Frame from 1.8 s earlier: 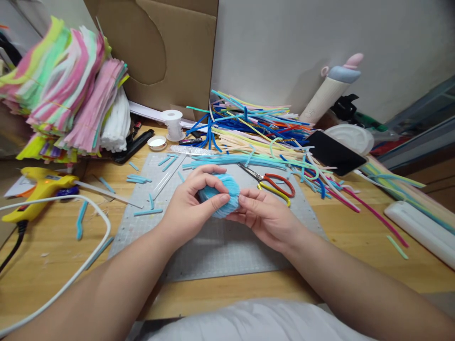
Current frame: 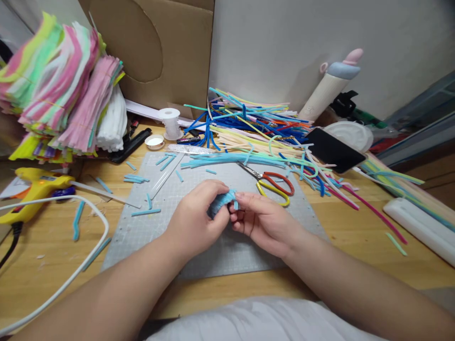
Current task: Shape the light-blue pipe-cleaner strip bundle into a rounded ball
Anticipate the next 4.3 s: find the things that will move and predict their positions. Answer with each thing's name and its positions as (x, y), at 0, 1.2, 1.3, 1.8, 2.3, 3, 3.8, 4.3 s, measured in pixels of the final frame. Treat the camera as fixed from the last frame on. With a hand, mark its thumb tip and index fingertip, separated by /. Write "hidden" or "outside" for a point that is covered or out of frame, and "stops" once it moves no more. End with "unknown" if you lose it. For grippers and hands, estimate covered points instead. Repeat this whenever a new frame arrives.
light-blue pipe-cleaner bundle: (222, 204) (225, 205) (226, 209) (227, 216) (235, 222) (235, 214) (231, 230) (231, 237)
left hand: (223, 204)/(231, 195) (220, 201)/(228, 196) (218, 200)/(227, 195) (219, 199)/(224, 194) (223, 204)/(225, 206) (217, 200)/(220, 202) (218, 201)/(226, 201) (222, 212)/(233, 212)
right hand: (235, 195)/(233, 202) (237, 193)/(236, 212) (245, 185)/(245, 209) (227, 206)/(227, 196) (246, 179)/(236, 197) (236, 188)/(228, 201) (241, 186)/(219, 198) (236, 204)/(209, 208)

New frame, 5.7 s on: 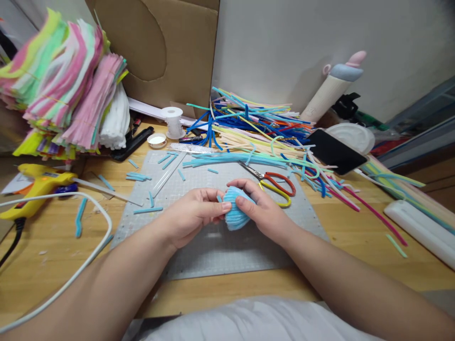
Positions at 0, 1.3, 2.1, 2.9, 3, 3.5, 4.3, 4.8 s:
light-blue pipe-cleaner bundle: (237, 208) (234, 201) (236, 195) (231, 206) (230, 208) (232, 210) (229, 209) (230, 229)
left hand: (238, 205)/(236, 209) (236, 196)/(239, 203) (237, 196)/(235, 187) (237, 208)/(234, 213) (237, 212)/(233, 217) (241, 218)/(231, 221) (242, 217)/(235, 219) (242, 244)/(231, 238)

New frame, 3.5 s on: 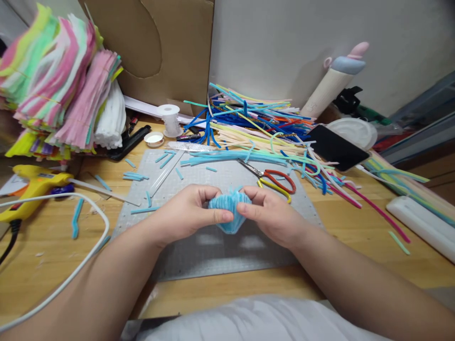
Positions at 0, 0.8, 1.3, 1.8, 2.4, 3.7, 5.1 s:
light-blue pipe-cleaner bundle: (230, 209) (227, 209) (227, 229) (228, 223) (224, 197) (222, 194) (237, 209)
left hand: (238, 218)/(228, 221) (240, 216)/(233, 219) (240, 244)/(229, 238) (241, 232)/(229, 227) (235, 210)/(225, 206) (233, 210)/(224, 208) (232, 192)/(229, 187)
right hand: (235, 207)/(232, 209) (236, 206)/(235, 207) (234, 234)/(233, 234) (235, 224)/(234, 225) (242, 204)/(234, 204) (241, 207)/(235, 213) (241, 206)/(244, 200)

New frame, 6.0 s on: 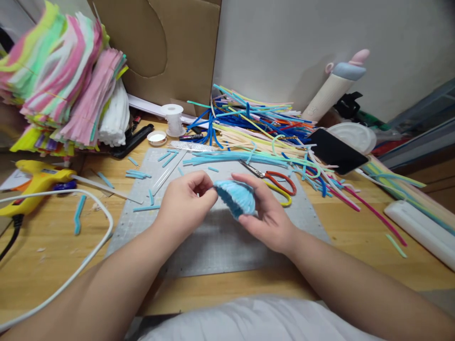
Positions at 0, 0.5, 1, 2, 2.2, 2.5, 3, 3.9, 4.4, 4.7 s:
light-blue pipe-cleaner bundle: (237, 198) (242, 193) (235, 186) (244, 208) (245, 213) (250, 216) (238, 180) (250, 186) stops
left hand: (213, 193)/(212, 198) (220, 197)/(221, 202) (223, 201)/(218, 206) (225, 195)/(221, 204) (220, 193)/(220, 201) (221, 197)/(220, 206) (216, 195)/(213, 199) (232, 202)/(229, 209) (229, 203)/(235, 206) (227, 200)/(230, 200)
right hand: (235, 220)/(231, 179) (257, 177)/(240, 178) (236, 214)/(231, 185) (240, 188)/(228, 203) (238, 189)/(225, 217) (236, 194)/(231, 238) (245, 192)/(226, 189) (233, 193)/(239, 194) (233, 192)/(234, 200) (232, 194)/(232, 196)

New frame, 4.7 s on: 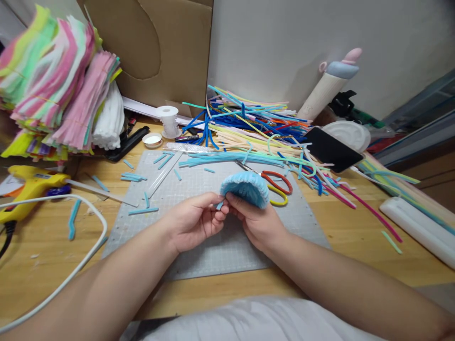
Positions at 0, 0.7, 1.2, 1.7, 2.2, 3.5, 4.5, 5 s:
light-blue pipe-cleaner bundle: (245, 189) (242, 193) (243, 185) (231, 194) (208, 180) (215, 190) (228, 210) (226, 209)
red and yellow handled scissors: (270, 183) (270, 183) (270, 183) (270, 183) (262, 181) (269, 209) (260, 219) (263, 213)
left hand: (223, 202)/(225, 201) (227, 197)/(224, 206) (227, 204)/(223, 216) (229, 194)/(238, 190) (195, 165)/(222, 174) (206, 171)/(218, 179) (224, 186)/(237, 198) (223, 185)/(235, 198)
right hand: (227, 195)/(227, 198) (227, 196)/(226, 197) (228, 196)/(231, 194) (237, 215)/(225, 233) (274, 191)/(267, 185) (255, 235)/(265, 207) (248, 247)/(256, 216) (249, 231)/(267, 218)

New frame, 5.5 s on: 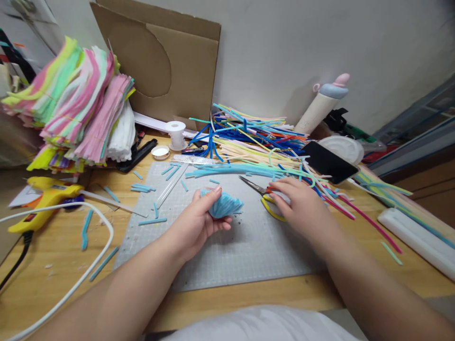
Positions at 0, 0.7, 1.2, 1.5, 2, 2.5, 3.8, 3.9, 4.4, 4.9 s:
light-blue pipe-cleaner bundle: (223, 205) (228, 209) (224, 210) (226, 211) (227, 212) (228, 198) (231, 213) (231, 216) (228, 210) (228, 229)
left hand: (222, 190)/(224, 194) (244, 214)/(240, 207) (236, 212)/(233, 211) (237, 211)/(233, 209) (232, 214)/(233, 215) (233, 213)/(233, 214) (240, 220)/(234, 223) (240, 221)/(234, 224) (236, 208)/(231, 200) (237, 202)/(231, 202)
right hand: (270, 198)/(267, 195) (243, 209)/(240, 203) (245, 213)/(238, 211) (247, 213)/(239, 211) (245, 214)/(238, 213) (243, 213)/(240, 214) (242, 216)/(243, 219) (241, 217)/(243, 221) (241, 207)/(241, 208) (241, 217)/(240, 224)

